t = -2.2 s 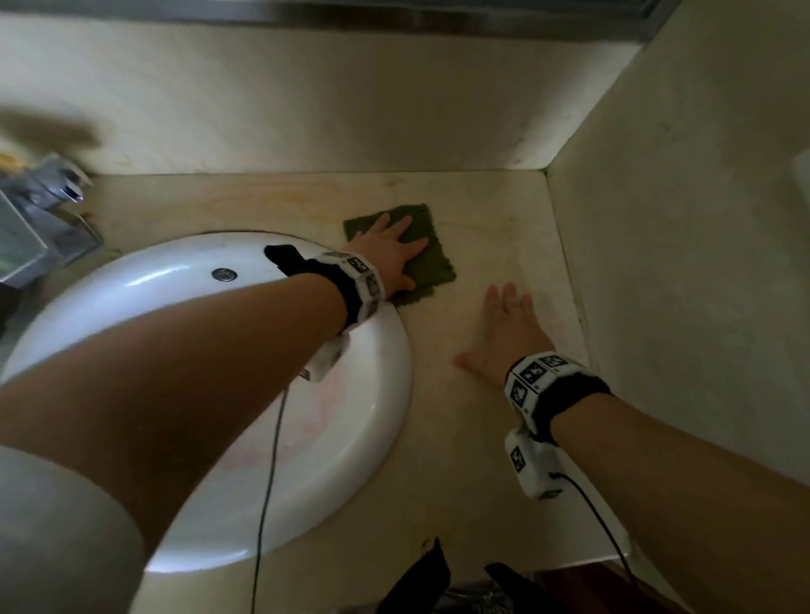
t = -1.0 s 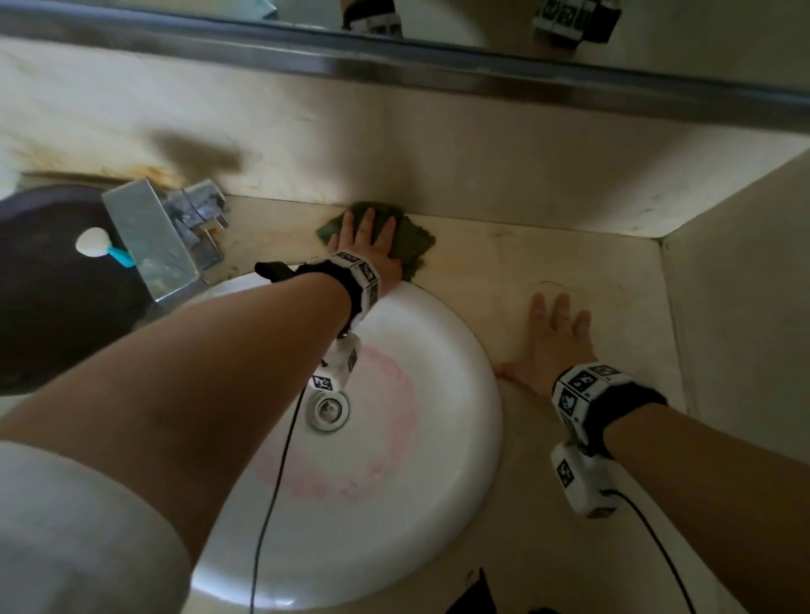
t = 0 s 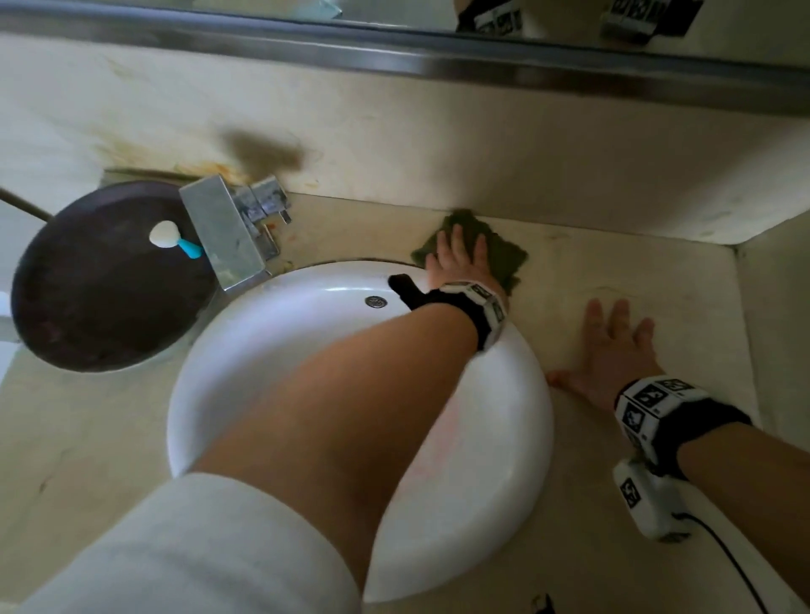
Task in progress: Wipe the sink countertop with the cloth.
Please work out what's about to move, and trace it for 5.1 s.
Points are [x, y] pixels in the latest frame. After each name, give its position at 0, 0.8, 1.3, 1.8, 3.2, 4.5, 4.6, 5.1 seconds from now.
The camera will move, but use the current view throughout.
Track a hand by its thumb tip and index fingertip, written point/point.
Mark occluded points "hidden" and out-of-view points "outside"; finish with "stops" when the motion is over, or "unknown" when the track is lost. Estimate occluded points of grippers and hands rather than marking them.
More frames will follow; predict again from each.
green cloth: [473, 249] [551, 269] [377, 220] [520, 234] [593, 327] [572, 342] [578, 344] [518, 278]
left hand: [505, 280]/[476, 232] [589, 313]/[554, 262] [415, 246]/[369, 205] [560, 272]/[530, 224] [603, 269]/[604, 258] [561, 306]/[566, 273] [565, 312]/[577, 280] [533, 298]/[522, 274]
right hand: [543, 374]/[599, 301] [537, 355]/[582, 297] [540, 373]/[597, 301] [539, 373]/[594, 299] [612, 306]/[628, 309] [593, 337]/[610, 325] [604, 349]/[630, 325] [548, 364]/[617, 315]

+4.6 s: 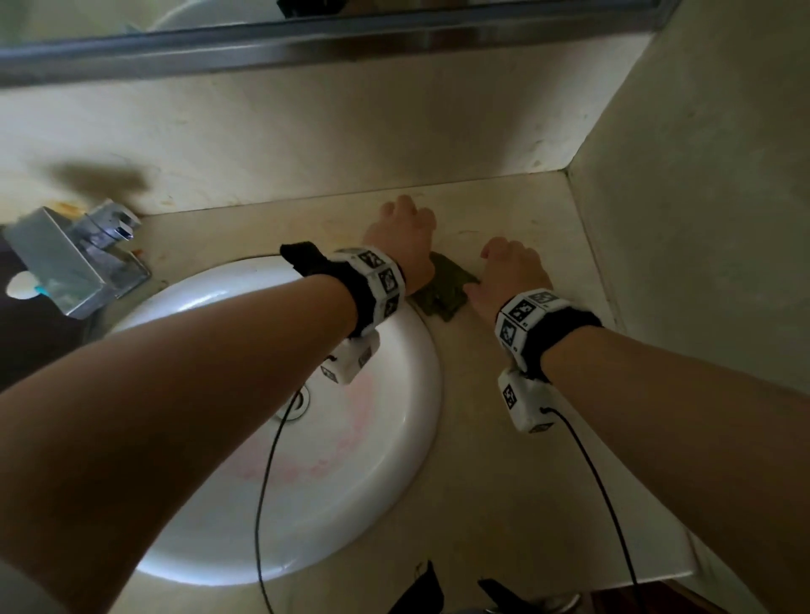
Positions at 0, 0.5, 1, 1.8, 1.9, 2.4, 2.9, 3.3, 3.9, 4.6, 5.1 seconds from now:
green cloth: [442, 285] [385, 242] [225, 232] [299, 226] [328, 227] [327, 214] [334, 227] [292, 226] [319, 224] [415, 261] [487, 229]
left hand: [419, 259]/[428, 229] [399, 256]/[390, 238] [235, 264]/[231, 256] [321, 242]/[299, 225] [346, 240]/[331, 218] [387, 218]/[380, 206] [345, 228]/[334, 218] [307, 233]/[291, 226] [332, 227]/[321, 226] [423, 277]/[418, 251] [492, 257]/[481, 244]
right hand: [467, 284]/[487, 258] [428, 312]/[480, 253] [423, 311]/[469, 254] [416, 309]/[425, 234] [413, 310]/[424, 234] [415, 313]/[421, 238] [417, 314]/[422, 238] [416, 315]/[421, 239] [444, 336]/[467, 265] [472, 371]/[513, 289] [482, 393]/[532, 306]

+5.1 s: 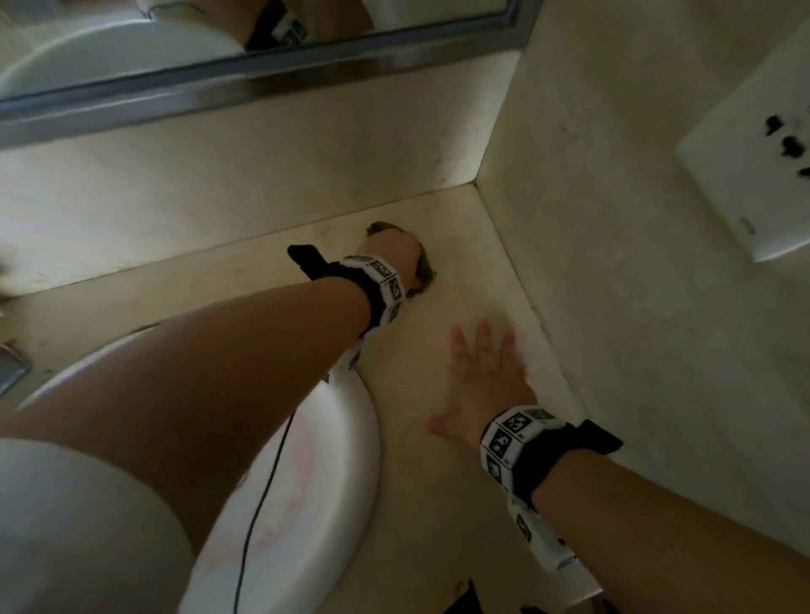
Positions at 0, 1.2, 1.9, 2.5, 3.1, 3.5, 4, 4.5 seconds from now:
green cloth: [405, 253] [488, 254] [471, 274] [494, 315] [435, 356] [359, 297] [446, 427] [499, 402]
left hand: [415, 282]/[403, 269] [495, 276]/[497, 242] [410, 381]/[400, 308] [404, 401]/[400, 320] [405, 408]/[397, 335] [407, 437]/[413, 364] [409, 433]/[414, 366] [404, 442]/[413, 367]
right hand: [423, 427]/[459, 327] [426, 425]/[458, 325] [476, 291]/[469, 259] [499, 346]/[490, 300] [448, 375]/[422, 346] [377, 311]/[348, 294] [469, 458]/[423, 424] [506, 444]/[480, 397]

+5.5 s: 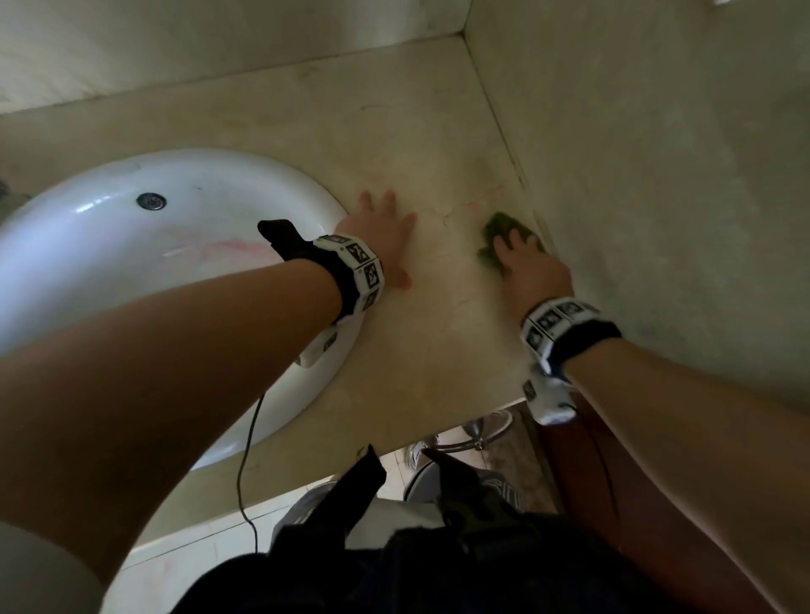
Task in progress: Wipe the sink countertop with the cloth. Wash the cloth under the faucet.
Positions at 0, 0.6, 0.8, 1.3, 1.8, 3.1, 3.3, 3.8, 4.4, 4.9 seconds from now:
green cloth: [506, 238] [557, 327] [463, 358] [493, 346] [421, 378] [16, 295] outside [1, 261] [35, 267] [32, 252]
left hand: [407, 283]/[410, 211] [417, 309]/[427, 229] [419, 317]/[428, 243] [407, 350]/[416, 291] [384, 386]/[379, 321] outside outside outside [15, 247]/[1, 229] [16, 239]/outside
right hand: [513, 266]/[492, 235] [563, 361]/[552, 320] [459, 392]/[445, 353] [498, 370]/[475, 336] [445, 370]/[417, 361] outside/[25, 275] outside/[1, 269] outside/[6, 261] outside outside

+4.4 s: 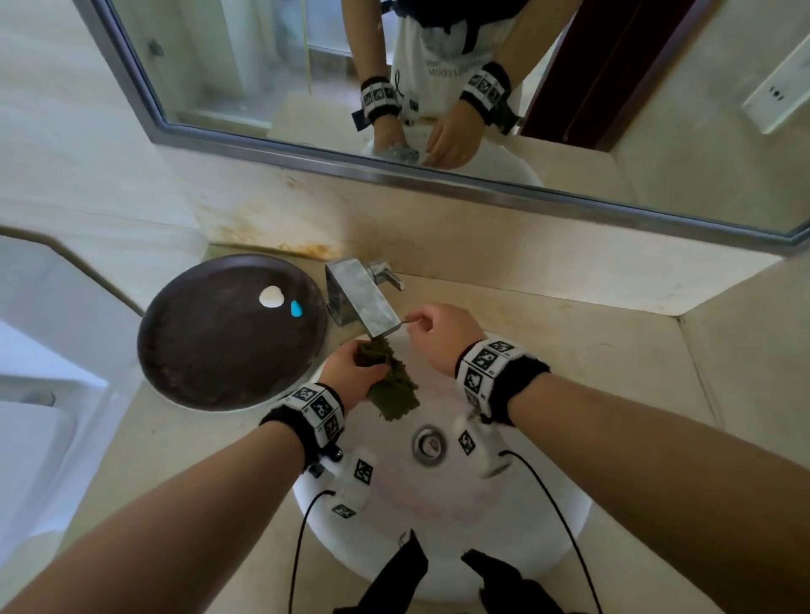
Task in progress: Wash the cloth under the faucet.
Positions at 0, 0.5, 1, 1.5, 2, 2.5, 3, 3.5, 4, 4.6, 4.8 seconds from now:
green cloth: [387, 380] [386, 368] [389, 364] [384, 368] [390, 370] [395, 374] [394, 348] [397, 357] [394, 361] [394, 362] [390, 356]
left hand: [389, 365]/[380, 348] [388, 359]/[377, 338] [391, 352]/[380, 332] [371, 343]/[377, 333] [367, 347]/[374, 340] [392, 361]/[379, 346] [394, 359]/[393, 365] [391, 340]/[387, 359] [390, 347]/[386, 361] [387, 353]/[378, 337] [411, 364]/[401, 347]
right hand: [410, 320]/[405, 314] [395, 283]/[401, 293] [401, 279]/[404, 289] [381, 359]/[386, 348] [401, 353]/[394, 348] [393, 354]/[390, 343] [406, 352]/[398, 329] [396, 342]/[391, 343] [399, 342]/[400, 354] [399, 342]/[396, 346] [398, 332]/[391, 351]

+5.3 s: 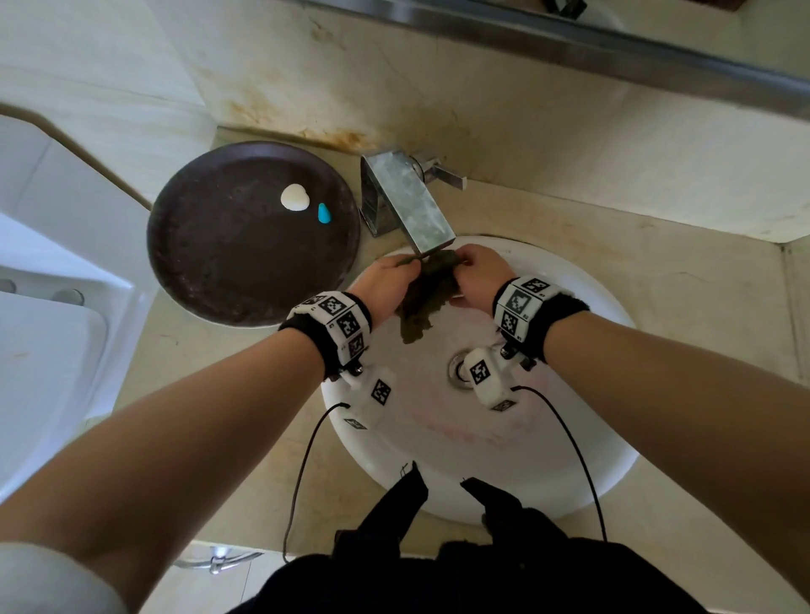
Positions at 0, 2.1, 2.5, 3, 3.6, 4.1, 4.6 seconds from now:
green cloth: [428, 291] [435, 278] [439, 276] [432, 289] [435, 277] [433, 263] [429, 255]
left hand: [418, 261]/[433, 264] [445, 290]/[441, 269] [425, 262]/[426, 264] [409, 250]/[420, 241] [425, 284]/[410, 246] [433, 272]/[430, 249] [451, 258]/[439, 268]
right hand: [455, 267]/[441, 262] [443, 264]/[441, 271] [458, 258]/[448, 270] [443, 278]/[448, 265] [441, 276]/[436, 258] [431, 280]/[443, 270] [473, 286]/[458, 281]

